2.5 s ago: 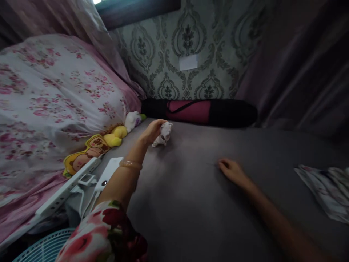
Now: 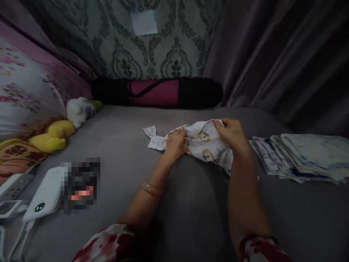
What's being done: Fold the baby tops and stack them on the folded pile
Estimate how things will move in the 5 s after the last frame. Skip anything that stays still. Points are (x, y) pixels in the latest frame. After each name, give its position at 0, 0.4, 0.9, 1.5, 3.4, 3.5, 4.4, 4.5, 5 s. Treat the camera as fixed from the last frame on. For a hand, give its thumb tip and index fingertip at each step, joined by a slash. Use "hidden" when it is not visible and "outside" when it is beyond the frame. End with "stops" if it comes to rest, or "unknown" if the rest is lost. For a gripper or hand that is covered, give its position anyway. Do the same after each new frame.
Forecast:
white lion-print baby top: (201, 143) (194, 142) (193, 151) (195, 137) (203, 117) (206, 111) (212, 117) (209, 115) (200, 117)
left hand: (185, 140)/(188, 139) (170, 131)/(175, 133) (166, 131)/(165, 129) (153, 63)/(151, 78) (175, 68)/(174, 76) (173, 55)/(173, 66) (175, 53)/(174, 60) (174, 52)/(173, 60) (155, 35)/(159, 47)
right hand: (214, 120)/(214, 128) (209, 127)/(211, 134) (208, 143)/(205, 137) (282, 65)/(259, 68) (244, 72)/(243, 79) unknown

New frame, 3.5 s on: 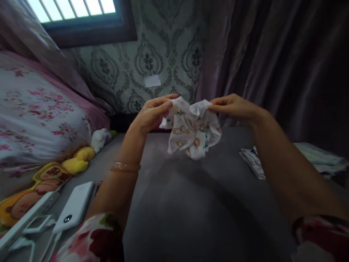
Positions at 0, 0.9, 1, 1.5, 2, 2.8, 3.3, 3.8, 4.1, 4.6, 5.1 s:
white lion-print baby top: (193, 128) (197, 131) (195, 131) (190, 131) (184, 162) (185, 194) (183, 177) (182, 176) (183, 173) (182, 171) (180, 169)
left hand: (174, 104)/(173, 107) (175, 103)/(174, 104) (174, 102)/(173, 104) (166, 98)/(167, 101) (110, 124)/(107, 106) (166, 154)/(164, 156) (168, 145)/(166, 147) (171, 145)/(169, 146) (171, 143)/(170, 144) (171, 143)/(169, 142) (193, 152)/(195, 150)

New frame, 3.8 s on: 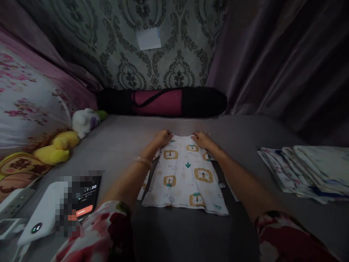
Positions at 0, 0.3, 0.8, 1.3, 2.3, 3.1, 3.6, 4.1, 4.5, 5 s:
white lion-print baby top: (184, 173) (185, 170) (184, 168) stops
left hand: (172, 135)/(170, 136) (172, 133)/(171, 134) (172, 134)/(170, 131) (199, 147)/(202, 145) (204, 151)/(206, 145) (203, 141)/(205, 140) (208, 140)/(210, 139) (210, 138)/(210, 137) (214, 143)/(213, 142) (214, 149)/(213, 141)
right hand: (192, 136)/(192, 136) (193, 134)/(194, 134) (202, 134)/(200, 133) unknown

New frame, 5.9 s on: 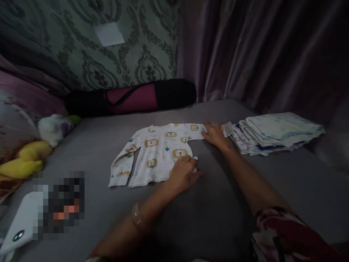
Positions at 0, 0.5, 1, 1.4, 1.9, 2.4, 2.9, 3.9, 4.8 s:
white lion-print baby top: (162, 153) (164, 153) (165, 153) (166, 152) (165, 153) (166, 153) (166, 153) (165, 151) (169, 153)
left hand: (201, 171)/(196, 166) (198, 176)/(196, 177) (204, 171)/(204, 172) (208, 173)/(206, 173) (210, 180)/(208, 180) (211, 188)/(208, 186) (212, 193)/(211, 181) (121, 165)/(117, 166) (112, 155)/(114, 155)
right hand: (202, 131)/(202, 126) (191, 140)/(190, 139) (195, 134)/(192, 134) (196, 134)/(192, 134) (186, 138)/(182, 133) (169, 133)/(176, 126) (171, 141)/(172, 133) (167, 176)/(164, 178) (156, 153)/(156, 157)

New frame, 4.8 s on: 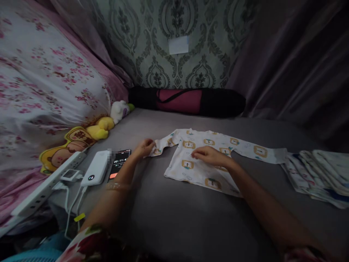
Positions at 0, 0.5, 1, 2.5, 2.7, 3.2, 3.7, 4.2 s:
left hand: (154, 144)/(154, 145) (151, 134)/(148, 134) (143, 127)/(141, 129) (170, 136)/(168, 131) (158, 134)/(156, 130) (160, 134)/(158, 136) (173, 142)/(175, 142) (170, 137)/(173, 137)
right hand: (194, 155)/(192, 159) (184, 135)/(180, 132) (177, 136)/(179, 131) (178, 137)/(179, 131) (179, 137)/(178, 131) (177, 145)/(175, 145) (168, 172)/(168, 173) (169, 177)/(169, 179)

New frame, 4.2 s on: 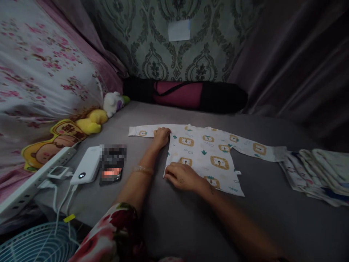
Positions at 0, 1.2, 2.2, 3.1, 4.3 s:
left hand: (168, 132)/(171, 133) (167, 134)/(169, 132) (168, 164)/(164, 166) (171, 161)/(167, 163) (174, 171)/(176, 157)
right hand: (166, 176)/(166, 177) (168, 211)/(159, 194) (234, 181)/(236, 183) (234, 179)/(228, 175) (228, 214)/(218, 190)

